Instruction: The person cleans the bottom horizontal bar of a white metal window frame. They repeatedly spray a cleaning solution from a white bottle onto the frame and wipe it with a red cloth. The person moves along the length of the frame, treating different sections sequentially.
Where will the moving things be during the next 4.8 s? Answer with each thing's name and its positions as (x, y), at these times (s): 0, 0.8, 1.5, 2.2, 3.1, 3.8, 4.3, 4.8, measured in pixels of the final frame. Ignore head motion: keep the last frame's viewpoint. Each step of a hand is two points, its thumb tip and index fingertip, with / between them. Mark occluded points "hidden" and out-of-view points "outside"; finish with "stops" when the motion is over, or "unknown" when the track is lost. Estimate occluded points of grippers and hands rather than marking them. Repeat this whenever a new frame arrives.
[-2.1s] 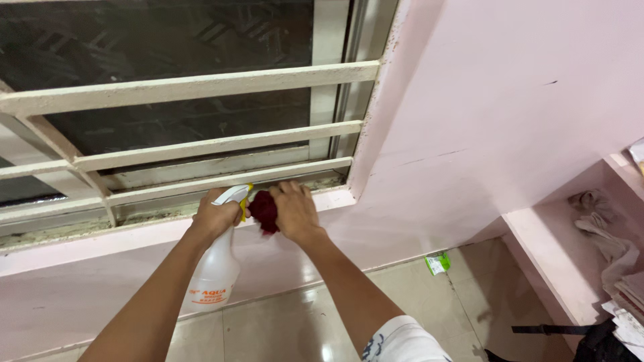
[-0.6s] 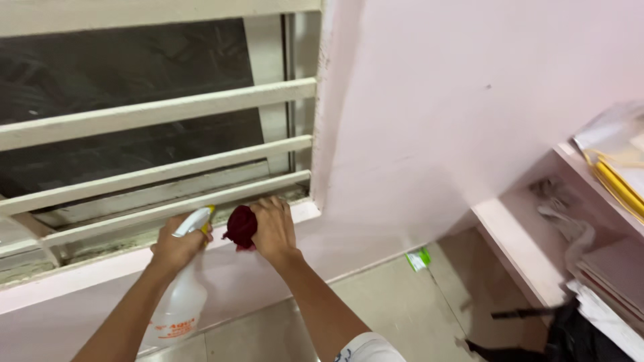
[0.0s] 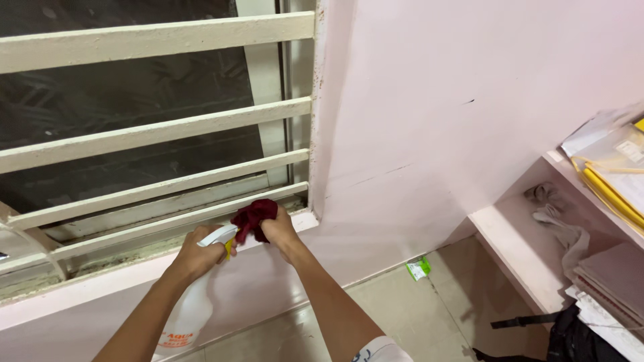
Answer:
white spray bottle with yellow trigger: (197, 296) (227, 283) (225, 283) (228, 281) (225, 285) (230, 283) (213, 299) (202, 302)
dark red cloth: (254, 218) (275, 226) (280, 228) (274, 230) (283, 222) (258, 232) (273, 214) (238, 241)
left hand: (220, 250)/(230, 249) (241, 242)/(248, 236) (237, 247)/(247, 239) (240, 244)/(250, 236) (236, 241)/(247, 236) (237, 240)/(247, 237) (231, 255)/(245, 250) (215, 261)/(228, 255)
right hand: (262, 223)/(251, 214) (291, 223)/(290, 210) (295, 219)/(287, 208) (290, 231)/(278, 216) (289, 223)/(290, 213) (267, 241)/(265, 216) (278, 212)/(272, 205) (250, 244)/(238, 224)

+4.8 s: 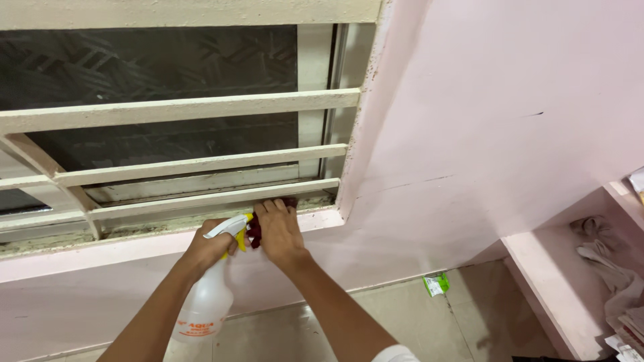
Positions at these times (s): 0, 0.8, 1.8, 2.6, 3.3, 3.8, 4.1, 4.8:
white spray bottle with yellow trigger: (211, 284) (209, 285) (223, 288) (194, 285) (186, 296) (177, 295) (191, 291) (196, 294)
dark red cloth: (256, 229) (270, 223) (248, 228) (243, 226) (233, 221) (240, 229) (227, 230) (236, 233)
left hand: (230, 244)/(243, 241) (224, 253)/(239, 244) (237, 250)/(235, 232) (209, 249)/(224, 232) (201, 257)/(217, 242) (193, 258)/(209, 247) (204, 253)/(215, 240) (208, 252)/(217, 247)
right hand: (267, 233)/(258, 212) (273, 233)/(268, 210) (253, 228)/(252, 207) (255, 233)/(248, 206) (235, 220)/(230, 206) (241, 237)/(236, 213) (233, 238)/(219, 214) (250, 241)/(239, 216)

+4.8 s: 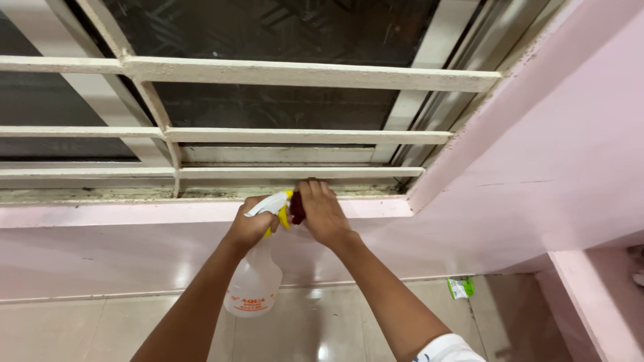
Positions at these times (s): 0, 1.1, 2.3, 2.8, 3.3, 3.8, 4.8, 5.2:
white spray bottle with yellow trigger: (258, 261) (213, 266) (203, 267) (205, 273) (201, 271) (201, 272) (155, 277) (152, 277)
dark red cloth: (297, 207) (300, 205) (259, 210) (248, 210) (262, 204) (258, 208) (187, 201) (183, 216)
left hand: (272, 223)/(279, 219) (229, 232)/(245, 221) (224, 234)/(241, 224) (226, 233)/(233, 217) (220, 230)/(238, 221) (220, 235)/(240, 224) (169, 232)/(177, 220) (162, 235)/(173, 227)
right hand: (309, 218)/(302, 191) (305, 213)/(307, 187) (267, 215)/(259, 195) (258, 214)/(250, 193) (266, 213)/(261, 192) (264, 216)/(258, 194) (194, 211)/(189, 193) (193, 212)/(188, 201)

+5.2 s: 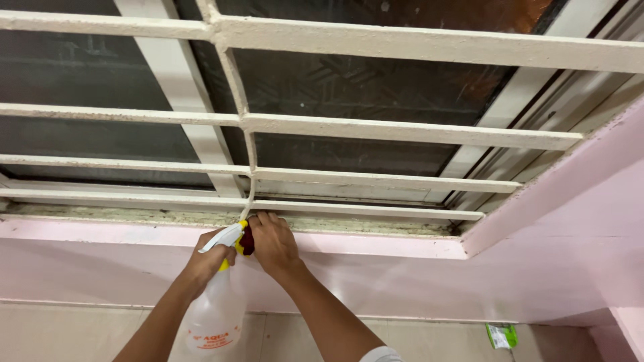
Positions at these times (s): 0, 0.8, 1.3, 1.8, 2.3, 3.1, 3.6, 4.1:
white spray bottle with yellow trigger: (218, 295) (219, 297) (213, 296) (217, 290) (217, 296) (186, 291) (167, 287) (160, 289)
dark red cloth: (248, 238) (244, 238) (261, 232) (242, 212) (238, 212) (222, 234) (210, 222) (207, 218)
left hand: (230, 255)/(238, 248) (231, 252)/(239, 248) (227, 255)/(241, 249) (229, 249)/(230, 231) (228, 251)/(234, 248) (209, 249)/(215, 247) (190, 242)/(202, 231) (185, 246)/(202, 238)
right hand: (257, 235)/(253, 225) (252, 238)/(252, 217) (269, 240)/(266, 220) (240, 219)/(252, 207) (241, 222)/(250, 215) (230, 240)/(243, 224) (215, 249)/(215, 203) (217, 236)/(213, 210)

